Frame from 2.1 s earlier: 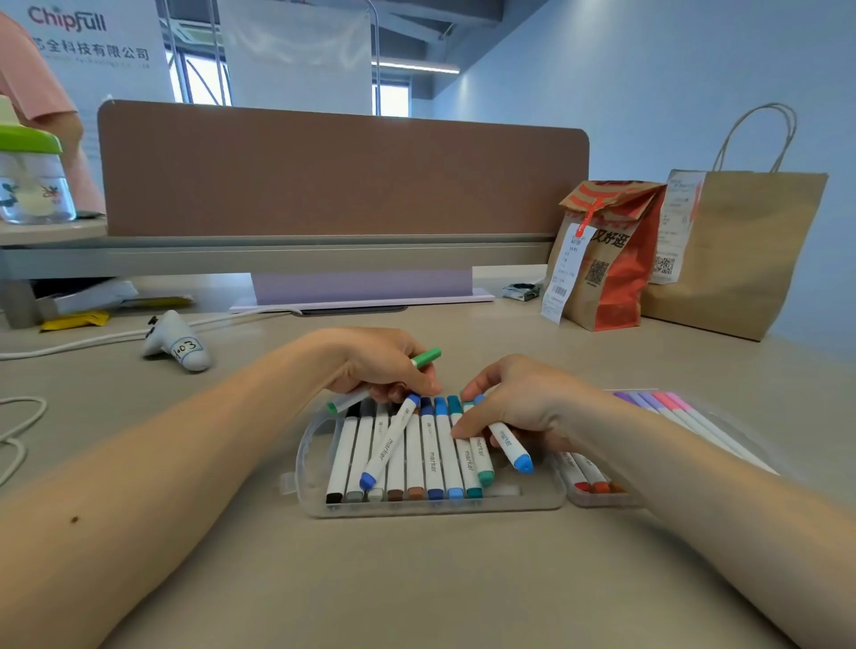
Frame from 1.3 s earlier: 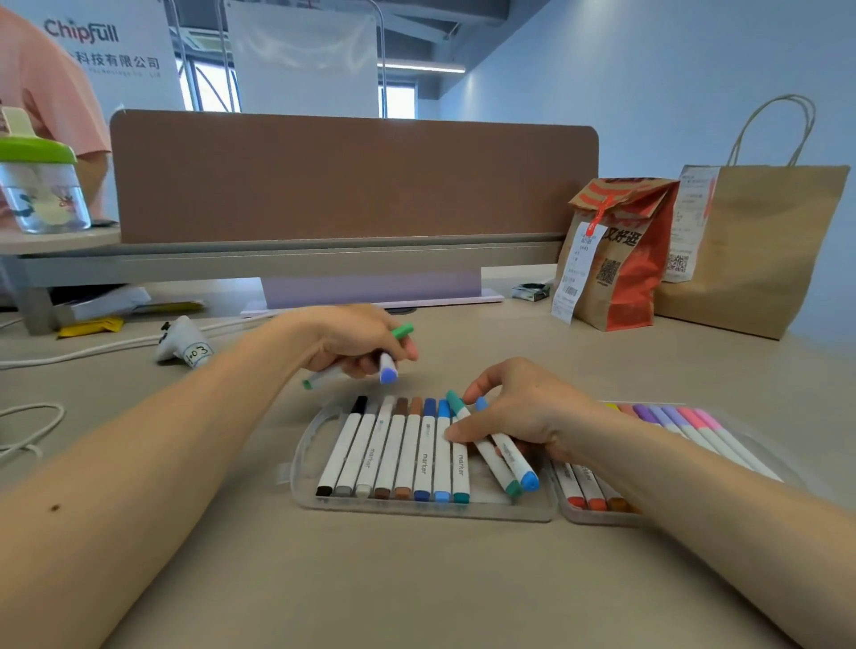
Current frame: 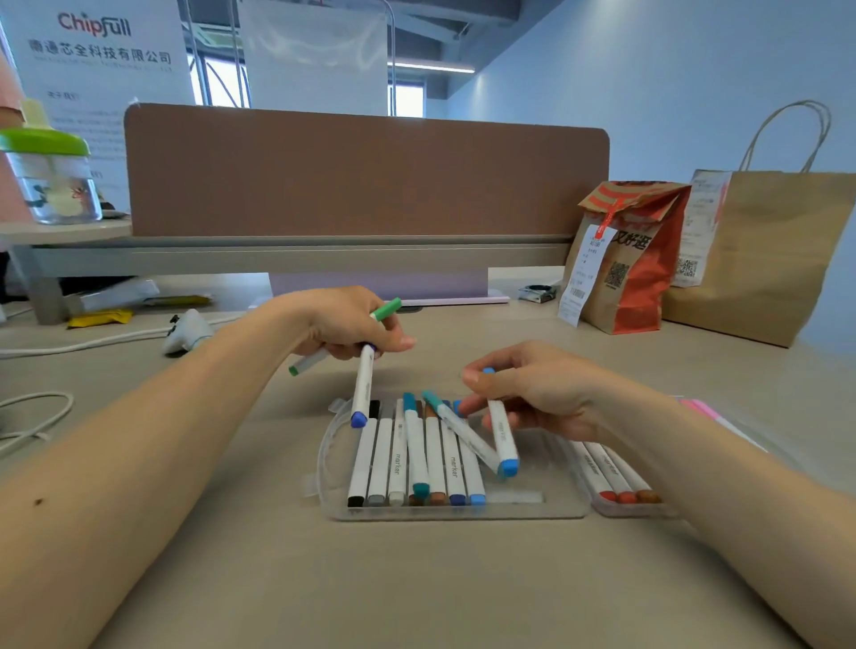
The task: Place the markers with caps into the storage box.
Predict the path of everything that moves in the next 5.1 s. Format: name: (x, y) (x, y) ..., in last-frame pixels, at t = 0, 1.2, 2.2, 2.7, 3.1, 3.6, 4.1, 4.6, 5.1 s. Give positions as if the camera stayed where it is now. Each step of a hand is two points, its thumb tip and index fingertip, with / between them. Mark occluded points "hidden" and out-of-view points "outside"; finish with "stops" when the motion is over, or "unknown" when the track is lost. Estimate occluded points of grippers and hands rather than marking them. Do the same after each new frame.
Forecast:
green-capped white marker: (345, 339) (402, 366) (393, 362) (391, 365) (396, 363) (408, 351) (386, 359) (444, 376) (465, 376)
dark blue-capped white marker: (364, 383) (491, 436) (486, 453) stops
light blue-capped white marker: (500, 423) (542, 455) (550, 498) (509, 450) (503, 453) (515, 456) stops
light teal-capped white marker: (461, 431) (455, 443) (431, 433) (438, 432) (443, 430) (488, 428) (547, 411) (553, 414) (565, 415)
dark teal-capped white marker: (416, 446) (416, 446) (416, 446) (416, 446) (416, 446) (416, 446) (388, 452) (517, 436) (524, 451)
left hand: (415, 345)/(396, 348) (463, 395)/(428, 395) (441, 384)/(438, 384) (443, 384)/(436, 385) (448, 381)/(445, 381) (473, 360)/(461, 363) (408, 402)/(404, 391) (506, 375)/(490, 378) (527, 416)/(498, 390)
right hand: (460, 381)/(460, 380) (461, 433)/(501, 450) (458, 442)/(502, 444) (480, 383)/(503, 370) (478, 439)/(503, 424) (457, 387)/(456, 398) (518, 383)/(508, 361) (525, 388)/(513, 366) (534, 388)/(522, 366)

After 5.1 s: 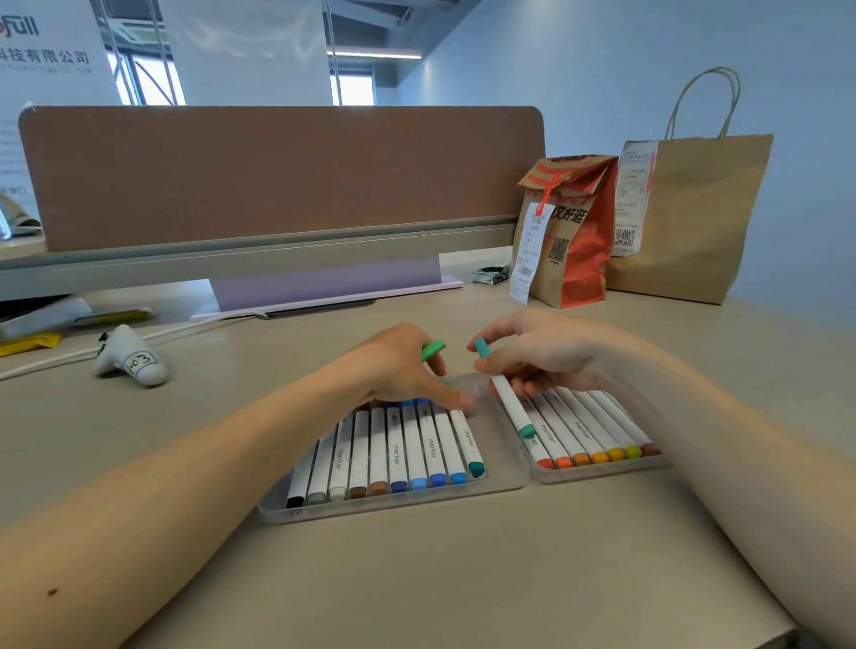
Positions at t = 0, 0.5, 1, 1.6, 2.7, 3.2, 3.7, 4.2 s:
green-capped white marker: (408, 364) (371, 381) (433, 350) (455, 353) (495, 428) stops
light teal-capped white marker: (506, 391) (489, 417) (479, 428) stops
left hand: (472, 396)/(445, 373) (432, 307)/(440, 336) (427, 295)/(441, 308) (445, 307)/(445, 315) (421, 413)/(422, 376) (418, 422)/(422, 380) (386, 433)/(385, 380) (241, 548)/(312, 399)
right hand: (476, 368)/(465, 348) (449, 400)/(448, 359) (447, 404)/(445, 373) (463, 412)/(457, 373) (467, 408)/(463, 369) (485, 432)/(464, 378) (482, 442)/(460, 385) (488, 431)/(468, 389)

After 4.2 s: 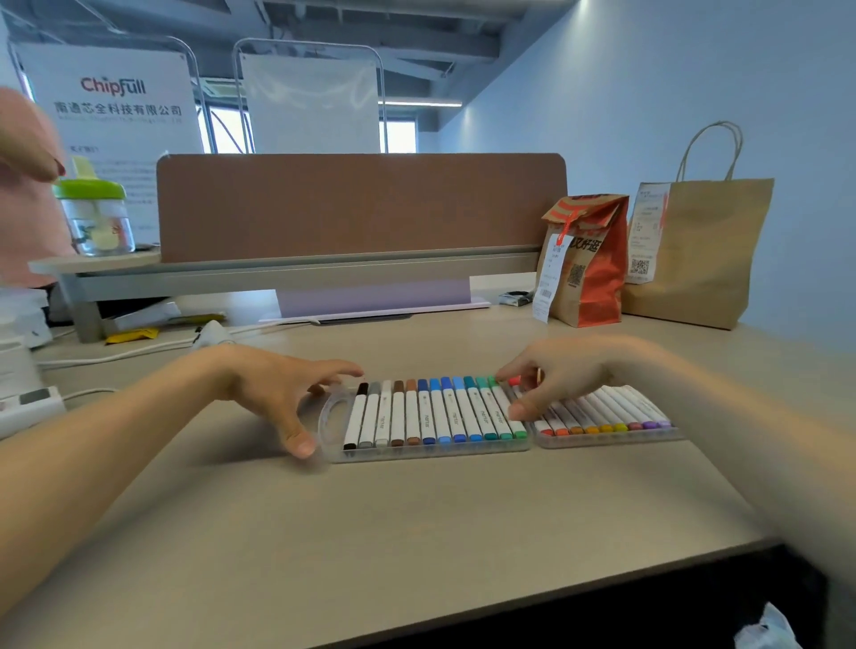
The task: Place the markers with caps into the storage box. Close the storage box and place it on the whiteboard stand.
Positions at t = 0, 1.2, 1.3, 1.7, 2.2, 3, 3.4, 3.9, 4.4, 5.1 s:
clear plastic marker storage box: (515, 415) (521, 365) (522, 348) (499, 330) (477, 305) (481, 307) (480, 306) (511, 301) (575, 256) outside
left hand: (313, 468)/(362, 379) (397, 319)/(412, 258) (441, 297)/(446, 237) (511, 279)/(486, 193) (458, 246)/(437, 212) (457, 247)/(440, 222) (457, 246)/(439, 222) (469, 383)/(478, 353) (499, 245)/(501, 244) outside
right hand: (502, 407)/(489, 379) (605, 241)/(596, 267) (581, 211)/(567, 249) (530, 223)/(501, 220) (501, 250)/(512, 197) (508, 252)/(525, 208) (509, 246)/(517, 214) (548, 240)/(556, 214) (639, 267)/(654, 254) outside

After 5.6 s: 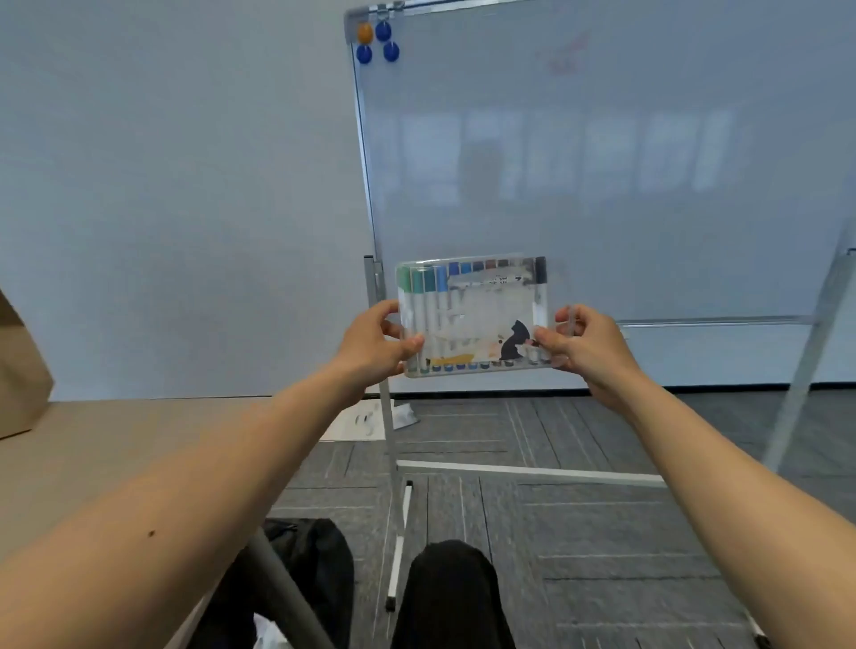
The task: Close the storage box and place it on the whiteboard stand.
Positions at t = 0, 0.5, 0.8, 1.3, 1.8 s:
clear plastic marker storage box: (477, 316) (544, 297) (569, 291) (575, 301) (566, 306)
left hand: (419, 339)/(417, 314) (500, 309)/(494, 290) (528, 303)/(518, 286) (537, 309)/(527, 294) (529, 318)/(518, 308)
right hand: (534, 330)/(549, 320) (584, 313)/(597, 311) (603, 303)/(619, 303) (607, 312)/(620, 309) (598, 318)/(608, 319)

